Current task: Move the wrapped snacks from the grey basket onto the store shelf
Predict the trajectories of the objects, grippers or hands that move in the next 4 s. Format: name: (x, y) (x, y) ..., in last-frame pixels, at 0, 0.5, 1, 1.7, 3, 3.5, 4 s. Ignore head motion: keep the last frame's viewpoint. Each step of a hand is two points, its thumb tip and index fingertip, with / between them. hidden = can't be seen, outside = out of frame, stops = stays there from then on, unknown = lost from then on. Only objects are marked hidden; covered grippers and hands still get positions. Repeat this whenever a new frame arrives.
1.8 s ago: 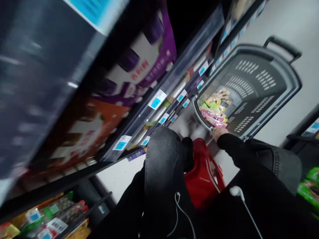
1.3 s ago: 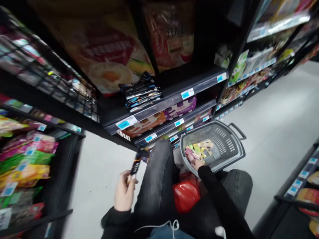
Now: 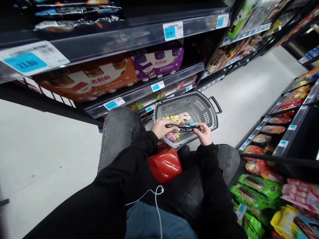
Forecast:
black coffee stick sachets: (183, 127) (185, 131) (187, 138) (185, 140) (190, 132) (185, 129) (185, 127)
left hand: (177, 127)/(178, 124) (181, 136)/(182, 131) (179, 153)/(184, 145) (184, 141)/(185, 145) (185, 140)/(185, 136) (181, 135)/(183, 125) (180, 128)/(179, 125)
right hand: (194, 129)/(196, 127) (188, 132)/(192, 127) (200, 125)/(197, 124) (200, 128)/(197, 127) (206, 127)/(204, 126) (198, 130)/(201, 126) (198, 130)/(200, 129)

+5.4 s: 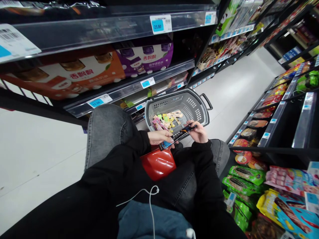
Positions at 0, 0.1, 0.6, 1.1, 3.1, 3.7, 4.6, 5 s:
black coffee stick sachets: (178, 135) (180, 130) (179, 128) (179, 131) (140, 32) (172, 123) stops
left hand: (174, 142)/(177, 143) (175, 141)/(175, 138) (173, 133)/(171, 131) (174, 135)/(173, 133) (125, 42)/(117, 27) (170, 127)/(169, 123) (172, 127)/(171, 123) (171, 127)/(172, 126)
right hand: (194, 128)/(192, 127) (192, 126)/(191, 120) (186, 125)/(189, 119) (186, 124)/(190, 124) unknown

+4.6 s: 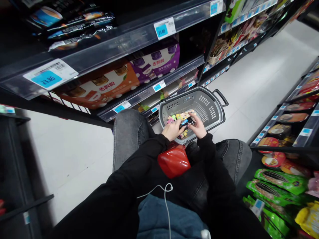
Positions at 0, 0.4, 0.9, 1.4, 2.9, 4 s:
black coffee stick sachets: (185, 122) (185, 121) (182, 135) (193, 128) (174, 120) (177, 134)
left hand: (184, 126)/(182, 122) (183, 126)/(183, 125) (188, 128)/(185, 126) (187, 143)/(193, 134) (169, 107)/(168, 103) (58, 31)/(63, 26)
right hand: (187, 125)/(188, 113) (184, 124)/(184, 116) (189, 120)/(188, 118) (206, 114)/(203, 112) (178, 131)/(178, 130) (183, 137)/(184, 137)

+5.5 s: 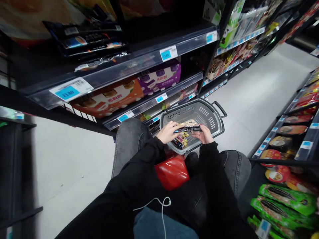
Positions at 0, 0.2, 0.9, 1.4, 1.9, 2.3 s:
left hand: (181, 133)/(184, 126) (183, 134)/(184, 126) (182, 129)/(184, 126) (181, 132)/(183, 125) (181, 133)/(183, 127) (181, 139)/(181, 134)
right hand: (200, 123)/(196, 126) (201, 125)/(200, 123) (202, 126)/(201, 124) (201, 128)/(200, 125) (200, 129)/(200, 125) (192, 133)/(194, 128)

